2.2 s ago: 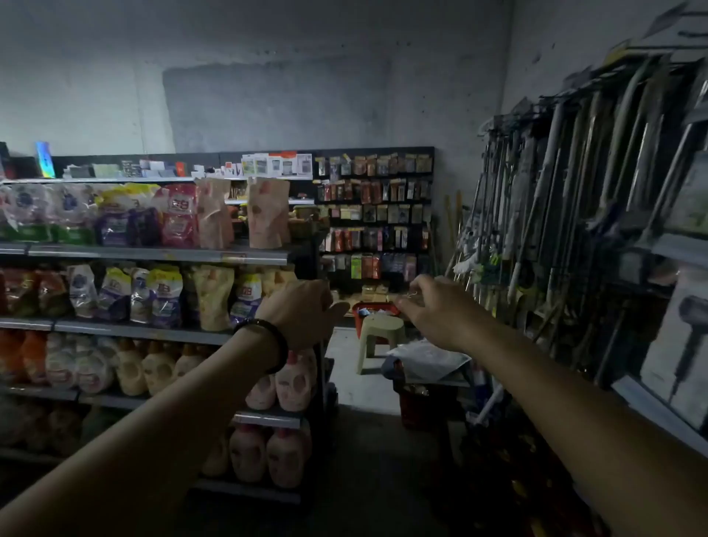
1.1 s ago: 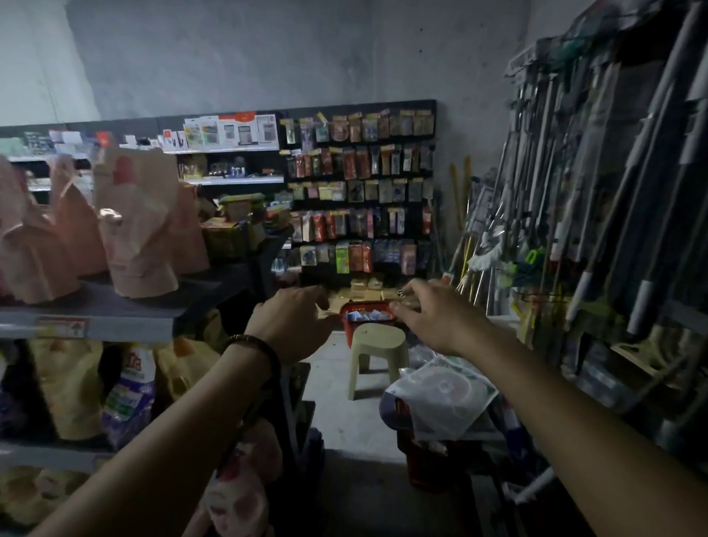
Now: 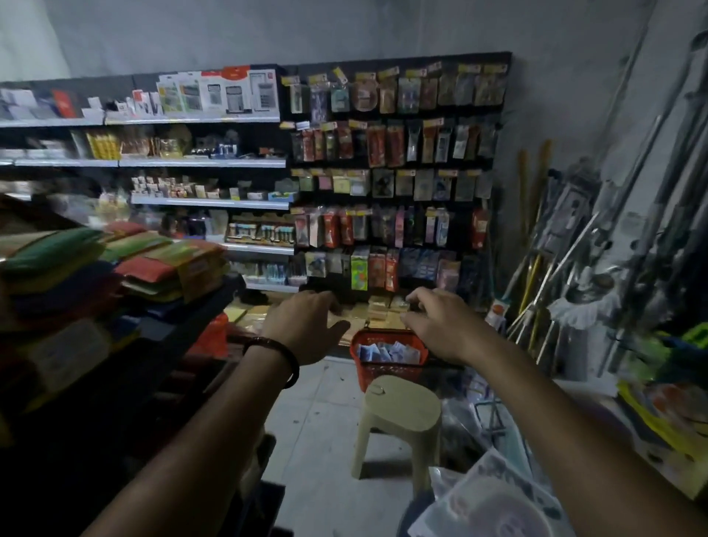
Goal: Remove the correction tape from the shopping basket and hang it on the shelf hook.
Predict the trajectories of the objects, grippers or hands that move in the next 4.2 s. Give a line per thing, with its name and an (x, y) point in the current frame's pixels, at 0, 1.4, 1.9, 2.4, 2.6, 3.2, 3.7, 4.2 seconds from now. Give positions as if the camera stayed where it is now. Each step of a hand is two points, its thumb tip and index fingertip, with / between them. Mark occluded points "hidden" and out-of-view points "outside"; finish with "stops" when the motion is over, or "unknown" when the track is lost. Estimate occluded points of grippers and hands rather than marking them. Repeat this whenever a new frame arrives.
left hand: (347, 322)/(338, 309) (271, 264)/(263, 269) (298, 248)/(292, 250) (313, 232)/(310, 233) (323, 230)/(321, 231) (345, 225)/(343, 226) (352, 231)/(350, 230) (362, 238)/(359, 236)
right hand: (400, 309)/(408, 298) (292, 264)/(289, 262) (313, 248)/(312, 248) (324, 238)/(328, 238) (333, 236)/(338, 236) (352, 232)/(357, 231) (353, 235)/(359, 233) (363, 241)/(367, 240)

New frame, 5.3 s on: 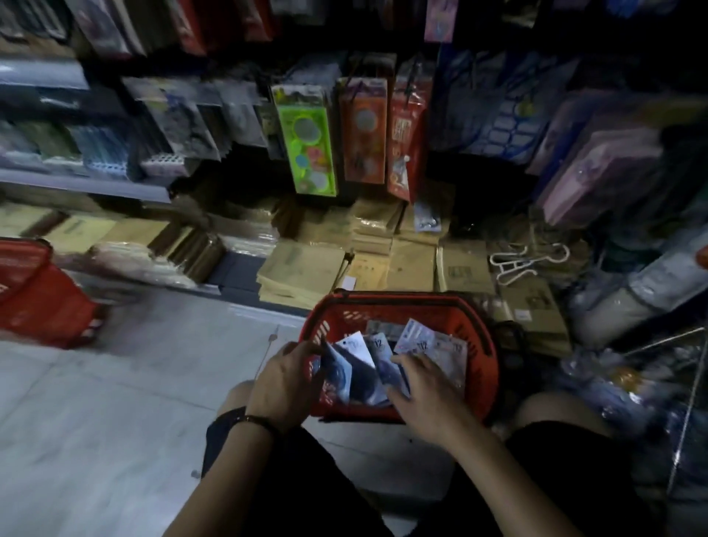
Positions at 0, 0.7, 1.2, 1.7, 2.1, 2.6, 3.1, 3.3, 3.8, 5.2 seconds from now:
blue correction tape pack: (329, 374) (327, 367) (333, 370) (355, 338) (375, 303) (469, 145) outside outside hidden hidden
blue correction tape pack: (341, 376) (340, 364) (344, 364) (331, 347) (338, 306) (401, 155) outside outside outside outside
left hand: (326, 365)/(326, 348) (332, 377)/(322, 356) (350, 388)/(352, 372) (344, 330)/(354, 330) (372, 312)/(368, 291) (475, 181)/(455, 142) outside outside outside outside
right hand: (387, 383)/(393, 364) (329, 357)/(347, 352) (337, 363)/(343, 351) (368, 353)/(360, 338) (405, 326)/(403, 290) (463, 199)/(499, 136) outside outside unknown

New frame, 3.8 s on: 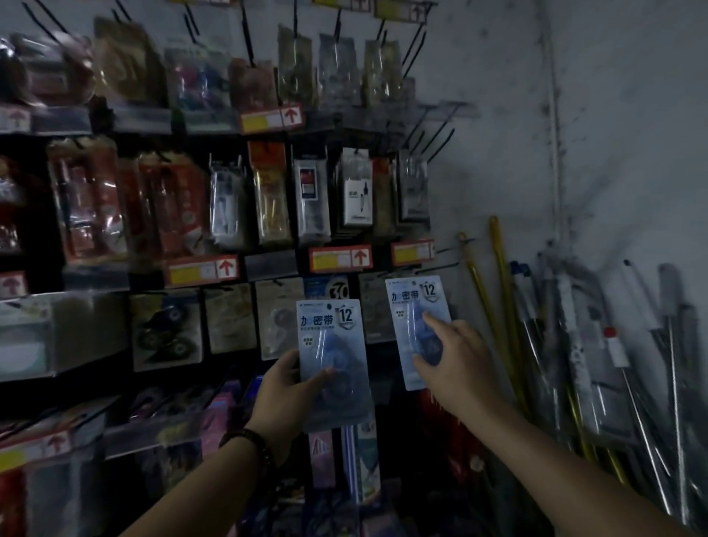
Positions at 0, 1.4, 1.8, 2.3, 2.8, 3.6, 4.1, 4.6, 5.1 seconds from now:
blue correction tape pack: (421, 331) (396, 297) (396, 297) (396, 297) hidden hidden hidden hidden hidden
blue correction tape pack: (334, 362) (366, 333) (418, 325) (414, 309) (402, 310) hidden hidden hidden hidden
left hand: (334, 371)/(328, 356) (363, 334)/(356, 323) (370, 356)/(362, 335) (371, 358)/(367, 348) (341, 403)/(339, 396) outside outside unknown
right hand: (415, 353)/(429, 309) (367, 369)/(381, 314) (407, 357)/(424, 310) (406, 334)/(421, 292) (401, 343)/(405, 318) outside outside outside outside

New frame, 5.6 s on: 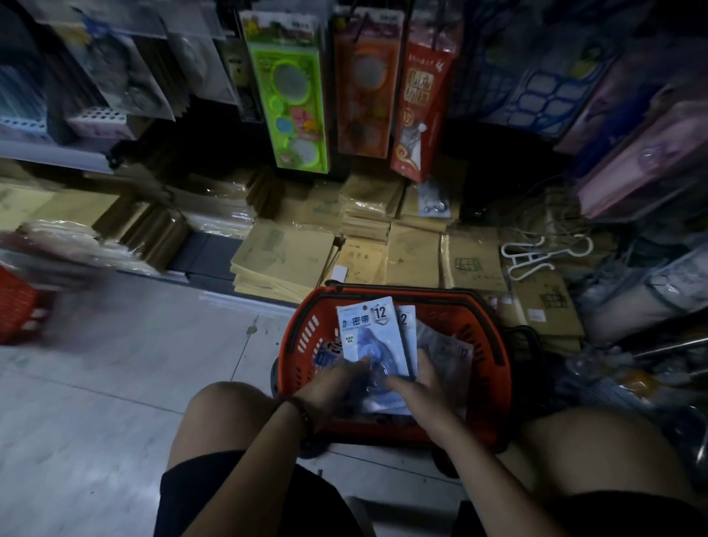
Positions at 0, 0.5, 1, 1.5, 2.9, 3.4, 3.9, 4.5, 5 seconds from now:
blue correction tape pack: (373, 352) (418, 324) hidden hidden hidden hidden hidden hidden hidden
blue correction tape pack: (407, 343) (370, 311) outside hidden hidden hidden hidden hidden hidden
left hand: (372, 360)/(380, 372) (402, 341)/(407, 320) (667, 113)/(648, 87) unknown
right hand: (381, 384)/(389, 356) (426, 343)/(450, 280) (658, 173)/outside unknown

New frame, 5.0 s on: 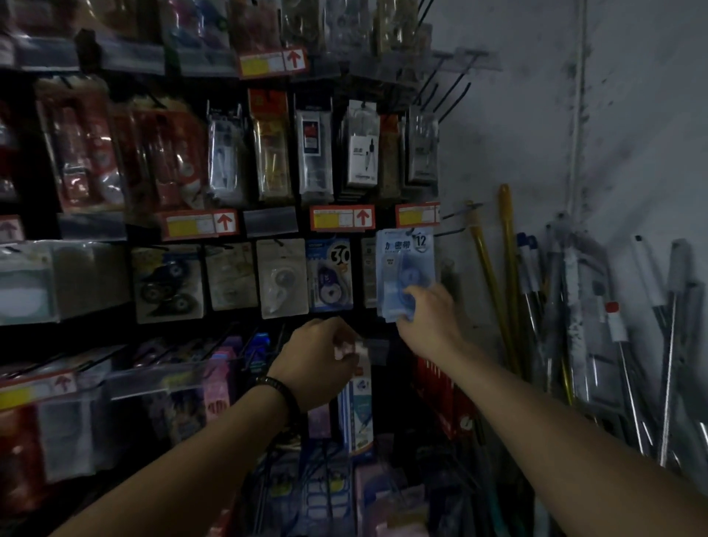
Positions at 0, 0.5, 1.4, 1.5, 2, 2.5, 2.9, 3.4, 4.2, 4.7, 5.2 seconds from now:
teal correction tape pack: hidden hidden hidden hidden outside outside outside outside outside (352, 407) (427, 285)
grey correction tape pack: hidden hidden outside outside outside outside outside outside outside (294, 416) (343, 317)
left hand: (355, 349)/(353, 340) outside outside outside outside outside outside outside outside (300, 447)/(300, 417) (347, 328)/(339, 311)
right hand: (396, 317)/(403, 301) outside outside outside outside outside outside outside outside (346, 455)/(364, 372) (418, 310)/(433, 267)

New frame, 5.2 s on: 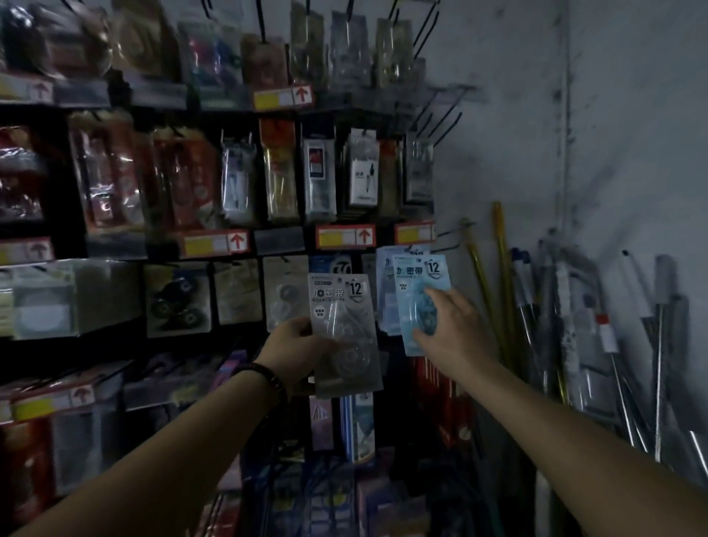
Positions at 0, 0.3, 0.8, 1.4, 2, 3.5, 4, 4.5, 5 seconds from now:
teal correction tape pack: (423, 302) (417, 288) (407, 288) (423, 264) (423, 264) hidden hidden hidden hidden
grey correction tape pack: (345, 333) (358, 313) (361, 305) (398, 298) (414, 289) hidden hidden hidden hidden
left hand: (349, 344)/(341, 328) (360, 321)/(354, 307) (359, 312)/(356, 299) (395, 310)/(390, 301) (385, 318)/(385, 312) outside outside outside outside
right hand: (415, 326)/(428, 285) (409, 313)/(422, 270) (402, 318)/(411, 287) (393, 328)/(407, 279) (403, 309)/(418, 268) outside outside outside outside

